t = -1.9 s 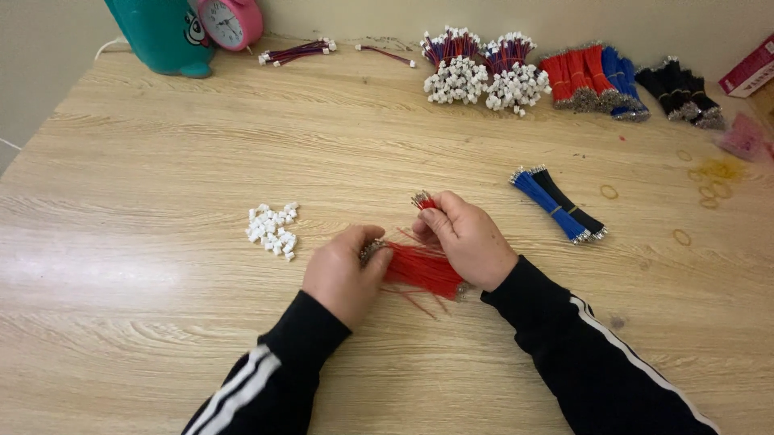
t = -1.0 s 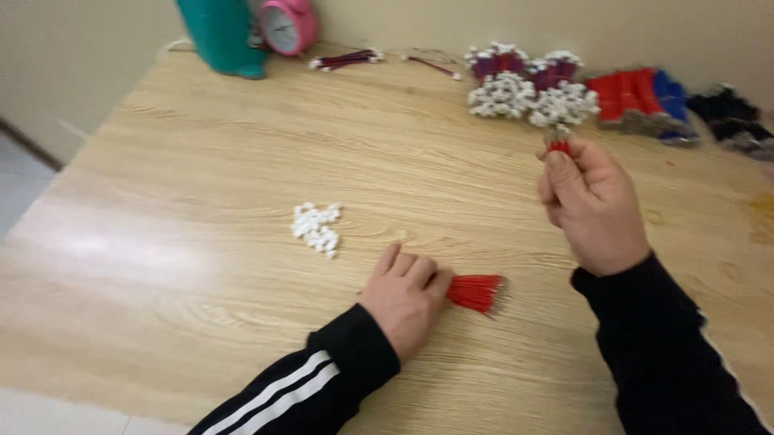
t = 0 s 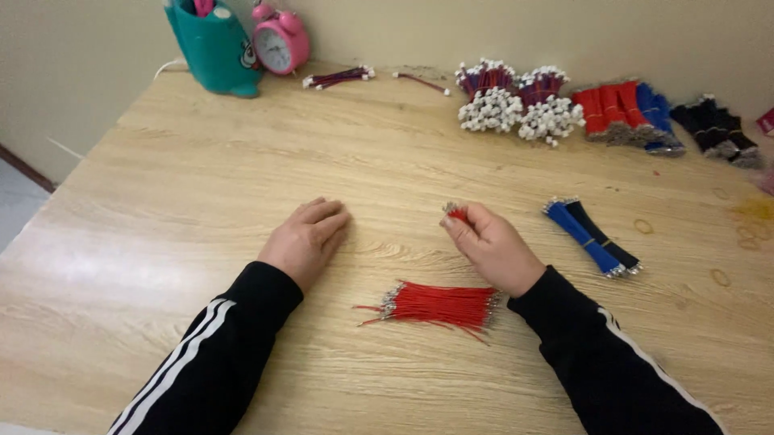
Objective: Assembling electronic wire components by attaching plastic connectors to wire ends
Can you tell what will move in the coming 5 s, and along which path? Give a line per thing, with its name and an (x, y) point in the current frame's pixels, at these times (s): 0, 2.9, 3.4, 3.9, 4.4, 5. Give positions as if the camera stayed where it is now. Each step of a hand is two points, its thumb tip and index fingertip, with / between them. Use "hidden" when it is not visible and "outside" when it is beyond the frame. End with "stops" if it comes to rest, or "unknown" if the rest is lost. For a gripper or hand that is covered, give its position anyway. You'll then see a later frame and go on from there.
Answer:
pink plastic bag of connectors: hidden outside (485, 152) (438, 112) (449, 130) (420, 145)
small bunch of red wires: (457, 214) hidden (449, 267) stops
right hand: (450, 215)/(445, 223) outside (576, 123)/(560, 113) (534, 154)/(543, 115) (479, 154)/(483, 125) (440, 162)/(453, 123)

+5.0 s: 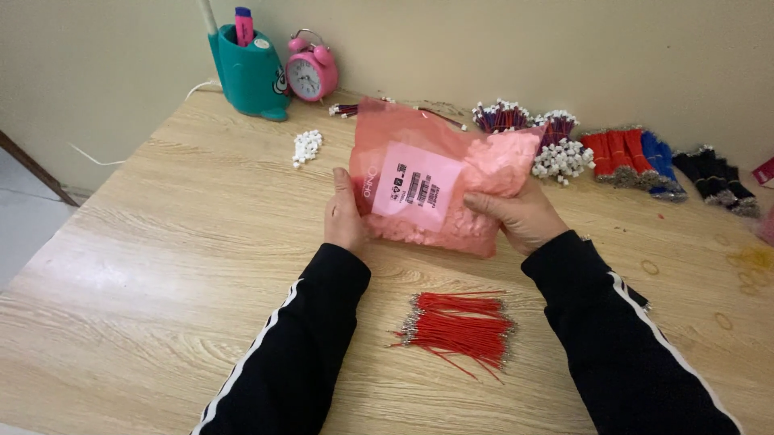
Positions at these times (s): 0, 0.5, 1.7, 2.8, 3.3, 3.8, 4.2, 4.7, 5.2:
pink plastic bag of connectors: (435, 181) (448, 188) (521, 171) outside outside outside outside hidden hidden
small bunch of red wires: (460, 303) (460, 303) (460, 303) (460, 303) (460, 303) (460, 303) (460, 303) (439, 300) (445, 302)
left hand: (338, 172)/(364, 190) (347, 169)/(377, 189) (443, 117)/(447, 107) outside unknown
right hand: (456, 200)/(469, 164) (474, 200)/(486, 167) (533, 192)/(522, 177) (758, 301)/(745, 307) outside outside (559, 291)/(556, 282) (444, 306)/(450, 294) (451, 297)/(463, 297)

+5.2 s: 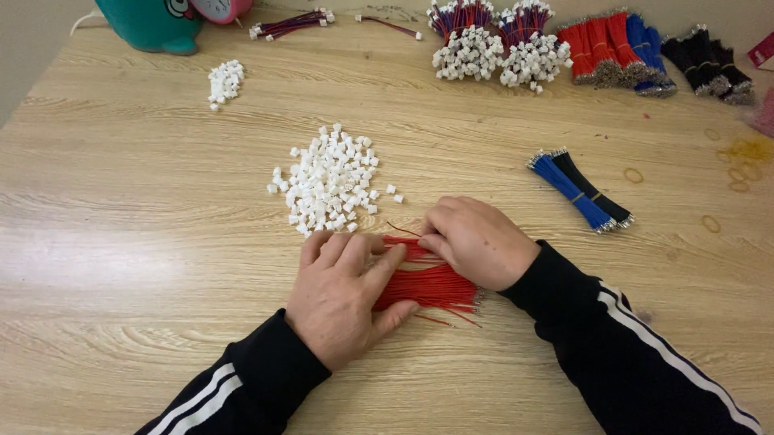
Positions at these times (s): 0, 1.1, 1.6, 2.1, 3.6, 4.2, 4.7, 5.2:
small bunch of red wires: (411, 248) (404, 232) (407, 223) (432, 187) (408, 198) (408, 197) (419, 178) (415, 172)
left hand: (421, 306)/(403, 250) (389, 234)/(391, 229) (390, 226)/(389, 194) (431, 291)/(418, 252) (396, 190)/(400, 195) (390, 184)/(393, 187) (397, 194)/(399, 186) (375, 172)/(389, 160)
right hand: (420, 241)/(433, 239) (421, 226)/(408, 224) (415, 221)/(405, 221) (432, 191)/(432, 200) (413, 186)/(413, 201) (414, 184)/(413, 195) (426, 167)/(423, 177) (421, 178)/(414, 186)

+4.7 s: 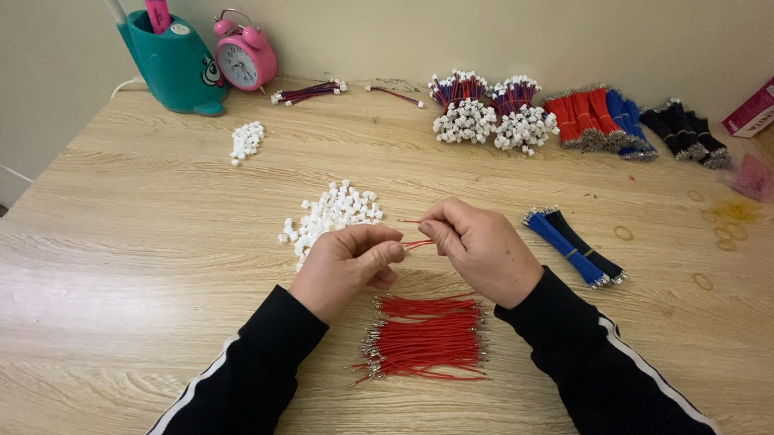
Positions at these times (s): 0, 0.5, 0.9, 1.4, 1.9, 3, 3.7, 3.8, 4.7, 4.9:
small bunch of red wires: (418, 236) (416, 231) (407, 236) (410, 238) (419, 231) (438, 228) (436, 227) (437, 228) (432, 237) (431, 237)
left hand: (399, 247)/(400, 239) (379, 226)/(391, 215) (396, 225)/(407, 195) (395, 237)/(402, 238) (387, 229)/(399, 242) (397, 247)/(404, 236) (392, 236)/(399, 230) stops
right hand: (425, 223)/(423, 232) (421, 233)/(414, 240) (406, 244)/(396, 251) (416, 236)/(414, 252) (413, 240)/(411, 243) (425, 235)/(420, 232) (419, 239)/(418, 234) (418, 240)/(417, 236) stops

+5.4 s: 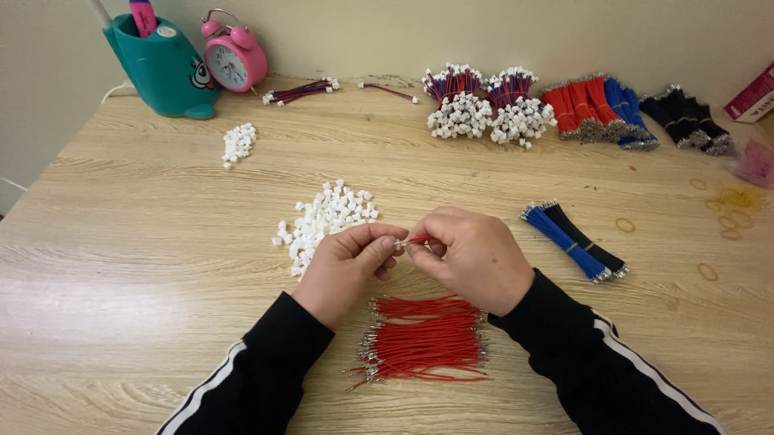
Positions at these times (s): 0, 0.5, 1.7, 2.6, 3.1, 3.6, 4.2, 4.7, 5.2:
small bunch of red wires: (420, 240) (425, 222) (415, 228) (425, 225) (423, 224) (421, 226) (413, 234) (431, 229) (425, 234)
white plastic connector: (399, 244) (398, 224) hidden (401, 232) hidden hidden hidden (401, 246) (403, 247)
left hand: (391, 238)/(401, 231) (386, 222)/(392, 211) (400, 231)/(403, 230) (380, 219)/(394, 223) (381, 222)/(395, 224) (379, 222)/(395, 225) (390, 223)/(398, 228) (375, 230)/(376, 219) (373, 215)/(366, 215)
right hand: (412, 248)/(415, 244) (417, 229)/(413, 227) (414, 233)/(414, 236) (412, 238)/(410, 234) (410, 238)/(414, 237) (411, 238)/(414, 236) (404, 240)/(407, 239) (425, 211)/(420, 213) (412, 234)/(412, 235)

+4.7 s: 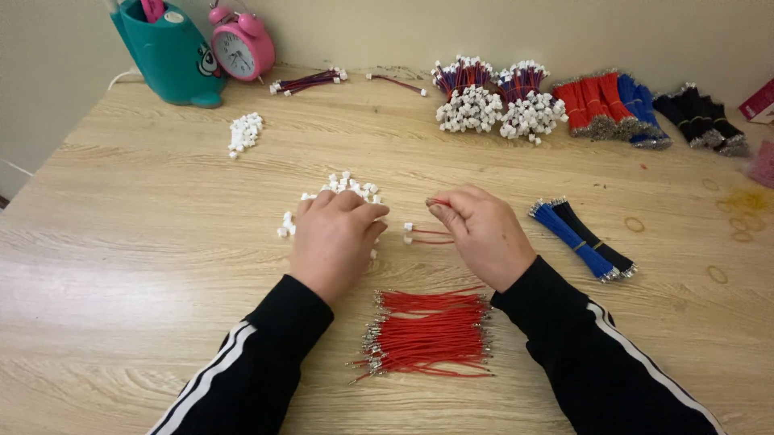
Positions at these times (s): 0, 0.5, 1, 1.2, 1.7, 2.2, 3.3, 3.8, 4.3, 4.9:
left hand: (382, 224)/(382, 213) (379, 208)/(372, 208) (403, 228)/(406, 218) (409, 228)/(410, 221) (409, 224)/(410, 219) (407, 223)/(410, 221) (397, 220)/(409, 220) (396, 219)/(409, 216) (403, 221)/(413, 215) (395, 217)/(403, 210)
right hand: (433, 205)/(428, 208) (419, 228)/(419, 229) (419, 221)/(416, 222) (417, 226)/(416, 226) (423, 225)/(421, 224) (423, 224)/(421, 224) (415, 231)/(415, 228) (410, 226)/(412, 224) (422, 215)/(421, 214) (425, 223)/(426, 220)

